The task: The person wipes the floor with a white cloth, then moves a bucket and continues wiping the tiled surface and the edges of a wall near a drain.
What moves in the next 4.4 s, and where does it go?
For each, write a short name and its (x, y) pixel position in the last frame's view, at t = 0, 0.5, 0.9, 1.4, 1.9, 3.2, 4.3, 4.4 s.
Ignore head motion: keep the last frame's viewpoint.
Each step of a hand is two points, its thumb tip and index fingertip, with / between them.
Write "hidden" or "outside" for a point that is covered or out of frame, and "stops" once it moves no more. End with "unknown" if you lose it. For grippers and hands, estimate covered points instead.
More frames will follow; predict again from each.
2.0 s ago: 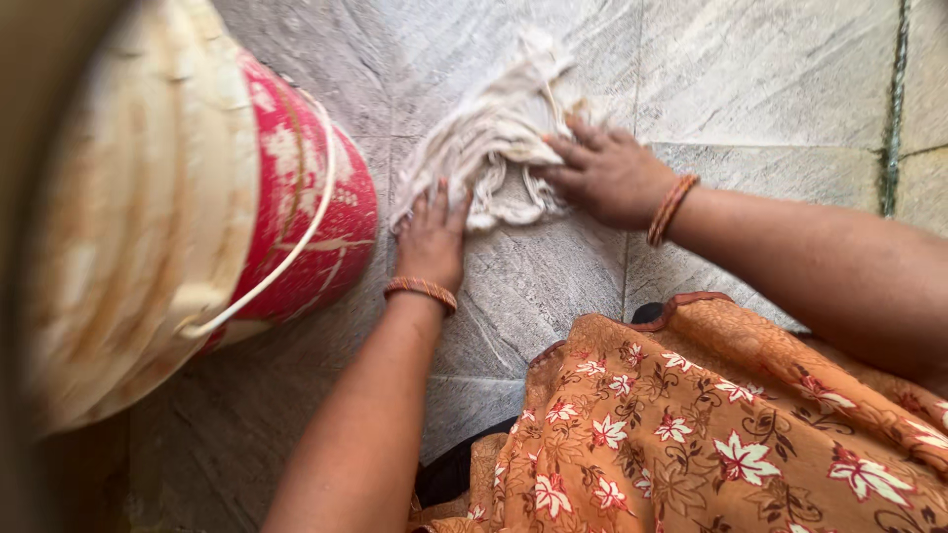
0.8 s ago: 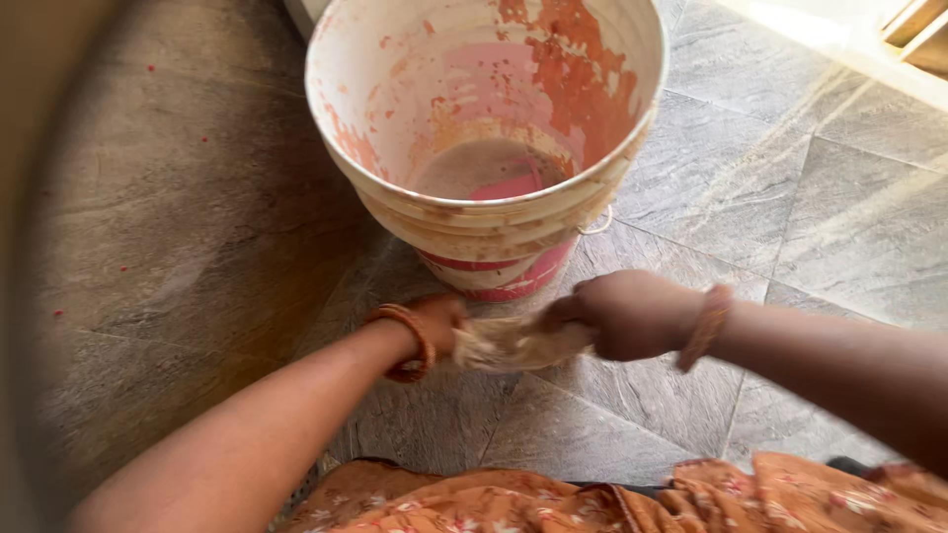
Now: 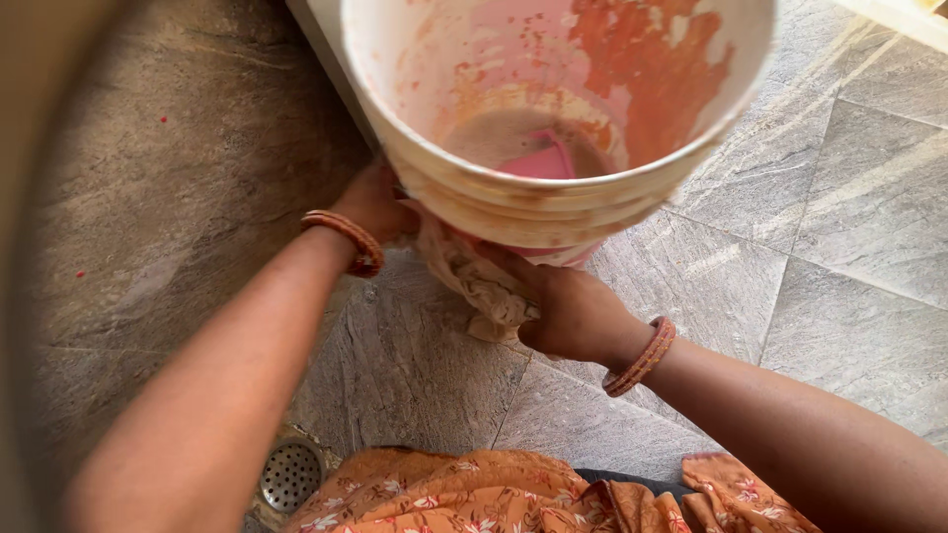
white cloth: (474, 278) (636, 240) (818, 194) (679, 216) (665, 167) (573, 282) (549, 99) (548, 97)
red and cream paint bucket: (551, 118) (854, 141) outside (803, 128) stops
left hand: (424, 221)/(413, 143) (679, 167)/(694, 83) (817, 115)/(865, 61) (621, 271)/(639, 235) (620, 214)/(637, 183) (517, 364)/(532, 324) (541, 141)/(535, 97) (540, 139)/(533, 95)
right hand: (527, 328)/(485, 236) (667, 244)/(703, 151) (884, 176)/(933, 112) (674, 288)/(675, 233) (651, 210)/(653, 174) (571, 372)/(559, 326) (550, 120)/(560, 85) (549, 119)/(557, 82)

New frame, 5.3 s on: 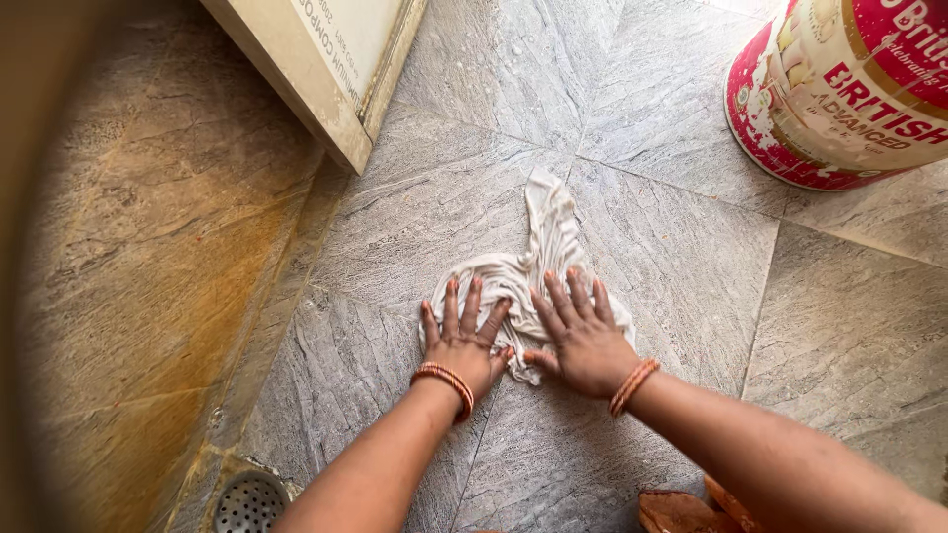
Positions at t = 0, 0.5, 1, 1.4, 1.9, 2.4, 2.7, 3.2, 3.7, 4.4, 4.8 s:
white cloth: (530, 284) (522, 232) (530, 125) (525, 111) (493, 235) (425, 296) (402, 257) (418, 160) (512, 200) (526, 191) (505, 130)
left hand: (512, 352)/(507, 301) (512, 291)/(502, 242) (523, 177)/(514, 130) (519, 169)/(509, 120) (460, 307)/(457, 267) (402, 362)/(371, 337) (390, 284)/(343, 276) (397, 190)/(365, 162) (511, 262)/(496, 216) (483, 232)/(493, 207) (473, 161)/(438, 139)
right hand: (530, 352)/(538, 295) (514, 274)/(525, 227) (522, 151)/(535, 112) (520, 147)/(533, 109) (488, 305)/(494, 246) (432, 404)/(395, 369) (409, 336)/(389, 304) (418, 216)/(402, 182) (521, 271)/(510, 230) (515, 261)/(499, 225) (482, 179)/(467, 157)

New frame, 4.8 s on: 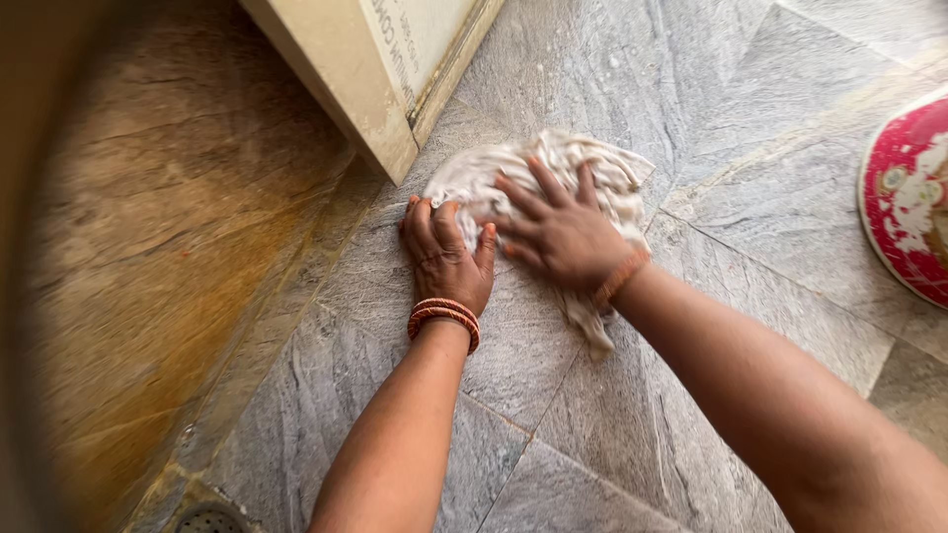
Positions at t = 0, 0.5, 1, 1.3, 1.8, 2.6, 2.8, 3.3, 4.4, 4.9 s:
white cloth: (536, 192) (547, 92) (803, 77) (747, 155) (571, 377) (535, 207) (535, 153) (535, 147) (298, 524) (263, 517)
left hand: (493, 226)/(451, 199) (510, 227)/(486, 175) (517, 221)/(495, 175) (517, 233)/(494, 187) (555, 352)/(567, 308) (535, 238)/(531, 177) (536, 180)/(528, 123) (531, 181)/(520, 122) (279, 531)/(238, 485) (246, 516)/(199, 481)
right hand: (502, 251)/(486, 220) (502, 120)/(489, 86) (765, 94)/(800, 66) (659, 191)/(689, 146) (524, 473)/(522, 411) (538, 233)/(550, 184) (539, 175)/(548, 128) (537, 175)/(544, 128) outside outside

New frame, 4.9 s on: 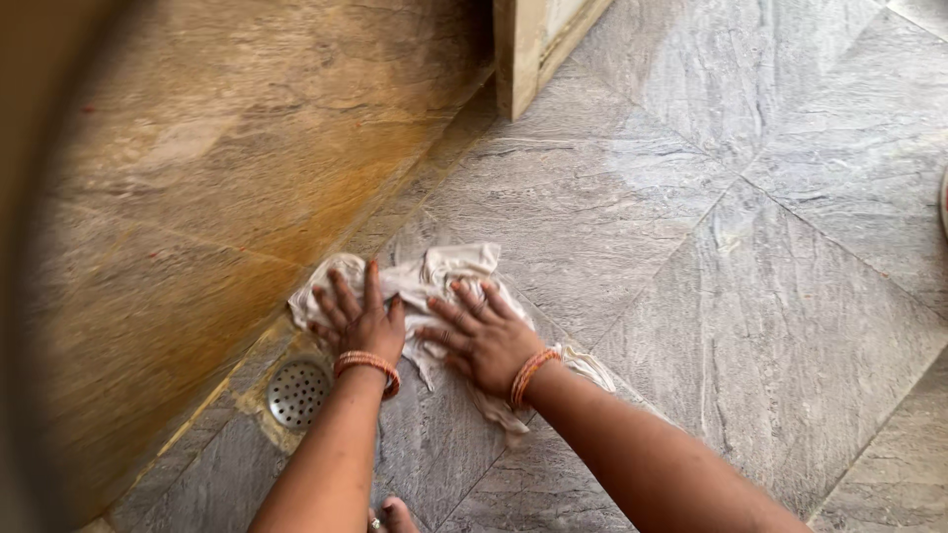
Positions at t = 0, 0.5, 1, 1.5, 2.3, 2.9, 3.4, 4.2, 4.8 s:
white cloth: (430, 296) (562, 201) (646, 296) (658, 226) (671, 181) (591, 353) (578, 242) (580, 249) (595, 335)
left hand: (401, 299)/(369, 260) (552, 196)/(540, 153) (620, 332)/(634, 278) (652, 249)/(659, 199) (649, 221)/(657, 171) (570, 414)/(568, 355) (573, 269)/(567, 217) (566, 309)/(558, 249) (588, 407)/(582, 340)
right hand: (437, 362)/(421, 327) (569, 251)/(564, 214) (640, 364)/(639, 322) (645, 277)/(658, 239) (658, 236)/(665, 202) (596, 441)/(586, 386) (573, 289)/(578, 247) (574, 320)/(573, 270) (598, 426)/(596, 371)

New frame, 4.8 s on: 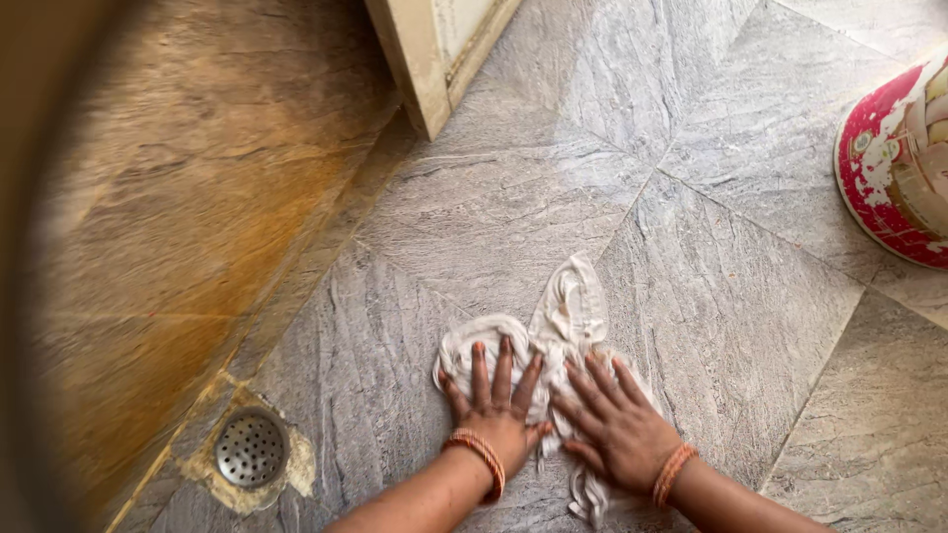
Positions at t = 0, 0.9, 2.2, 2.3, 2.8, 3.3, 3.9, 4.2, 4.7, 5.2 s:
white cloth: (548, 348) (617, 141) (681, 162) (690, 133) (711, 95) (608, 273) (517, 266) (509, 186) (496, 196) (509, 331)
left hand: (552, 425)/(538, 354) (613, 190)/(610, 133) (672, 215)/(679, 156) (686, 178)/(691, 121) (698, 145)/(703, 87) (581, 341)/(579, 288) (483, 250)/(449, 228) (475, 158)/(439, 125) (464, 191)/(443, 153) (487, 368)/(467, 315)
right hand: (562, 445)/(551, 388) (616, 195)/(625, 160) (675, 219)/(684, 187) (686, 186)/(695, 155) (705, 143)/(714, 114) (599, 352)/(608, 298) (514, 331)/(510, 284) (501, 240)/(503, 196) (494, 254)/(490, 216) (531, 440)/(511, 399)

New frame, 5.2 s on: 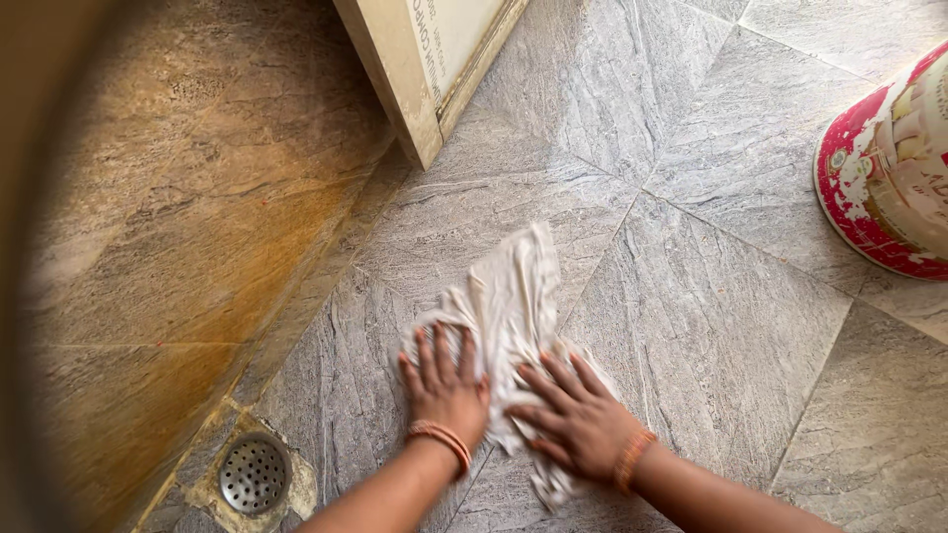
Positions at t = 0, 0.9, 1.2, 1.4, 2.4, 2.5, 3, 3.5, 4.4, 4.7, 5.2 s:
white cloth: (504, 338) (581, 135) (581, 103) (590, 125) (595, 304) (597, 289) (616, 114) (616, 156) (702, 286) (778, 168) (735, 205)
left hand: (485, 374)/(464, 324) (570, 155)/(563, 110) (571, 112)/(560, 69) (568, 149)/(567, 107) (574, 342)/(592, 296) (576, 318)/(597, 276) (600, 127)/(606, 90) (591, 178)/(601, 137) (680, 310)/(702, 272) (758, 186)/(783, 154) (706, 224)/(726, 193)
right hand: (527, 442)/(507, 403) (594, 204)/(582, 173) (594, 163)/(584, 137) (592, 196)/(587, 165) (599, 399)/(577, 356) (600, 369)/(578, 330) (619, 171)/(610, 145) (609, 233)/(605, 197) (721, 358)/(691, 324) (782, 234)/(769, 206) (717, 279)/(719, 235)

